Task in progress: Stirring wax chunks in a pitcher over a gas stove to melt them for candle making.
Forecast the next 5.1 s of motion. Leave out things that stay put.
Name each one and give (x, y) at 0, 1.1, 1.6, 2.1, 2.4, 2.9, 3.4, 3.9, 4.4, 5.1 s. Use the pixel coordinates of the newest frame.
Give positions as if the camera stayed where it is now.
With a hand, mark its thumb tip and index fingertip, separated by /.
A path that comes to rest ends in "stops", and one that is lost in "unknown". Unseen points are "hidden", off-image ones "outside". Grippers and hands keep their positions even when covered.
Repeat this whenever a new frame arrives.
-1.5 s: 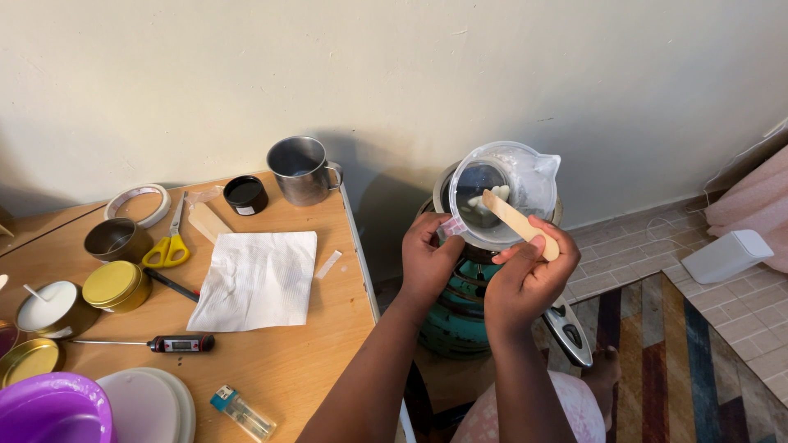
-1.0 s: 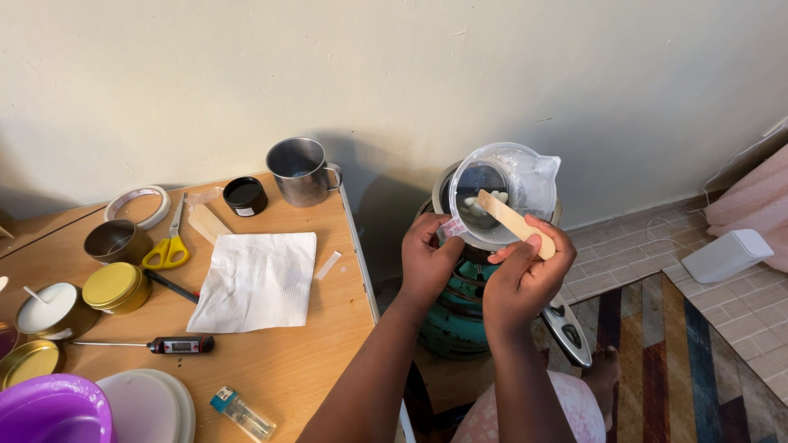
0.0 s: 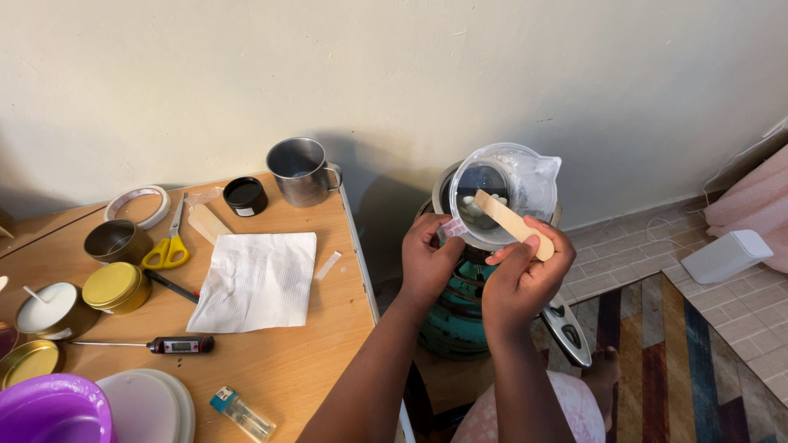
right hand: (539, 242)/(537, 226) (540, 249)/(543, 237) (529, 246)/(533, 238) (525, 242)/(525, 234) (526, 241)/(528, 234) (533, 243)/(537, 236) (534, 238)/(541, 232) (545, 252)/(552, 243) (527, 241)/(529, 229) (526, 239)/(527, 227)

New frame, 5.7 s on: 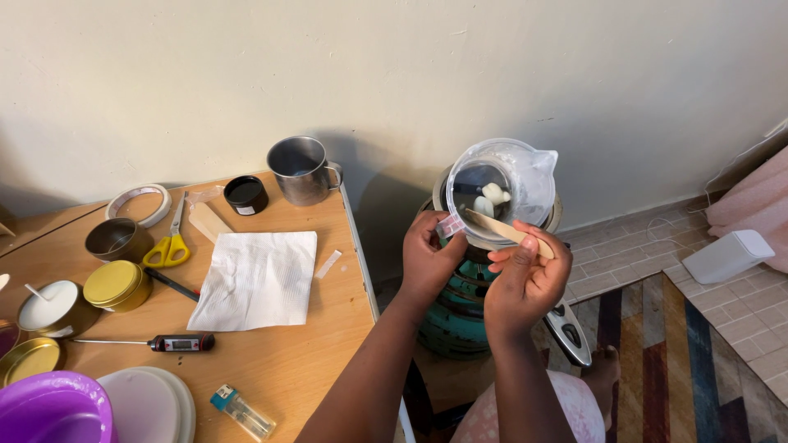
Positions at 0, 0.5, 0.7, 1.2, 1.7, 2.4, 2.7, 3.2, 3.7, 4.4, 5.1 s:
flat wooden stirring stick: (508, 233) (513, 232) (517, 231) (523, 225) (521, 222) (519, 232) (504, 232) (514, 231) (521, 221) (519, 228) (503, 235)
right hand: (534, 243)/(533, 235) (527, 237)/(529, 234) (530, 237)/(533, 236) (534, 239)/(535, 237) (534, 241)/(538, 236) (538, 247)/(536, 241) (532, 241)/(526, 230) (524, 238)/(526, 234) (534, 238)/(537, 232) (539, 246)/(549, 222) (522, 244)/(532, 227)

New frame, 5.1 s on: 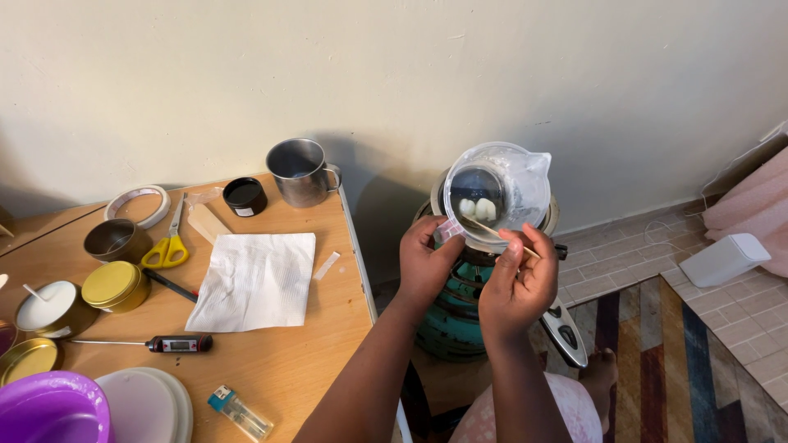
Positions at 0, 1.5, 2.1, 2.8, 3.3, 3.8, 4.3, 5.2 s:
flat wooden stirring stick: (501, 236) (518, 217) (496, 234) (502, 233) (508, 217) (525, 221) (514, 205) (509, 184)
left hand: (459, 237)/(459, 229) (458, 239)/(460, 231) (457, 240)/(462, 230) (456, 240)/(459, 231) (456, 240)/(457, 232) (457, 237)/(460, 231) (456, 233)/(453, 221) (448, 228)/(446, 219)
right hand: (519, 245)/(529, 228) (532, 240)/(552, 218) (528, 242)/(522, 228) (514, 237)/(506, 224) (520, 237)/(519, 228) (542, 245)/(541, 236) (551, 203)/(553, 188) (538, 171)/(524, 170)

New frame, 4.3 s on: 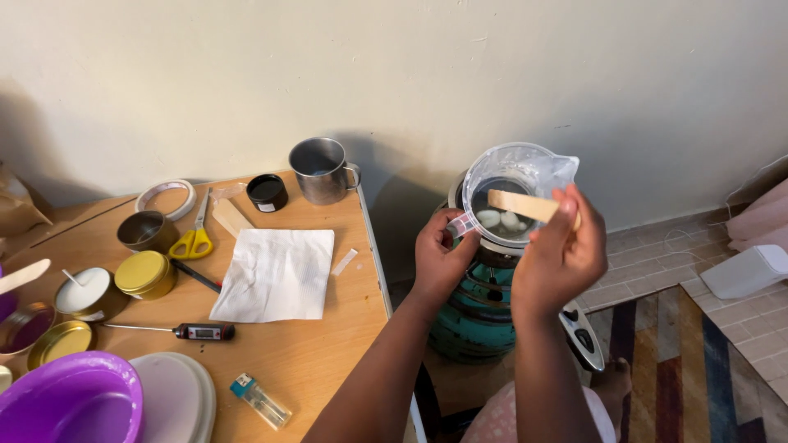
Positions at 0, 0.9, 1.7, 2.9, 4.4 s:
flat wooden stirring stick: (533, 208) (528, 187) (534, 210) (544, 212) (536, 210)
left hand: (473, 235)/(471, 222) (465, 229)/(463, 220) (477, 227)/(457, 237) (471, 223)/(463, 200) (476, 225)/(463, 200)
right hand: (571, 206)/(572, 192) (558, 175)/(544, 174) (579, 216)/(574, 202) (566, 216)/(561, 216) (557, 217)/(553, 214)

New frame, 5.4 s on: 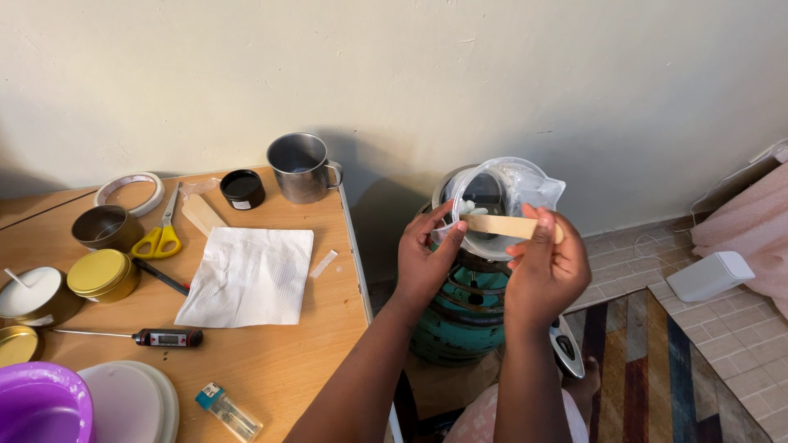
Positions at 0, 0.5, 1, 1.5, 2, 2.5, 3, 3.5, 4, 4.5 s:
flat wooden stirring stick: (510, 226) (524, 220) (529, 215) (511, 214) (509, 224) (524, 229) (515, 226) (515, 225) (527, 215) (509, 205)
right hand: (550, 220)/(542, 213) (548, 219)/(543, 215) (546, 228)/(549, 210) (541, 231)/(547, 205) (550, 223)/(546, 209) (559, 224)/(553, 216) (566, 232)/(553, 217) (552, 221)/(539, 213) (547, 221)/(537, 211) (544, 227)/(533, 213)

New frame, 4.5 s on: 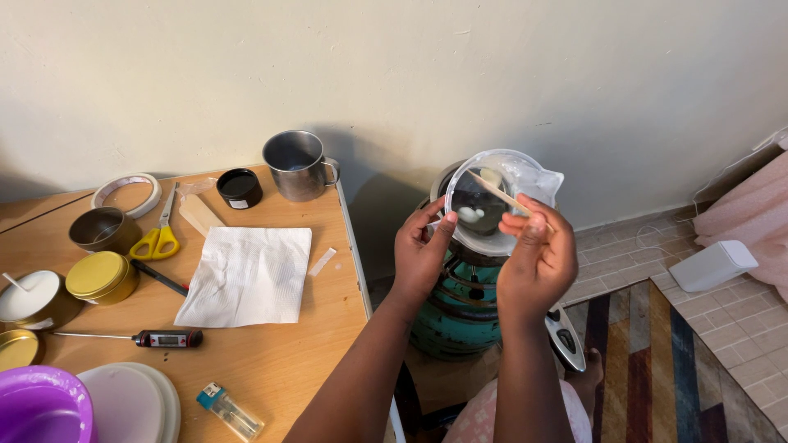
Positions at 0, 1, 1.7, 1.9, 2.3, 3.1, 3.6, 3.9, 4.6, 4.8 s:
flat wooden stirring stick: (506, 198) (514, 224) (529, 216) (527, 212) (508, 201) (499, 218) (523, 216) (517, 201) (509, 224) (521, 220)
right hand: (541, 220)/(531, 206) (549, 220)/(536, 213) (547, 221)/(543, 222) (542, 221)/(539, 221) (526, 217)/(521, 218) (535, 218)/(522, 206) (541, 219)/(534, 211) (537, 217)/(532, 213) (538, 215)/(526, 210) (545, 217)/(534, 212)

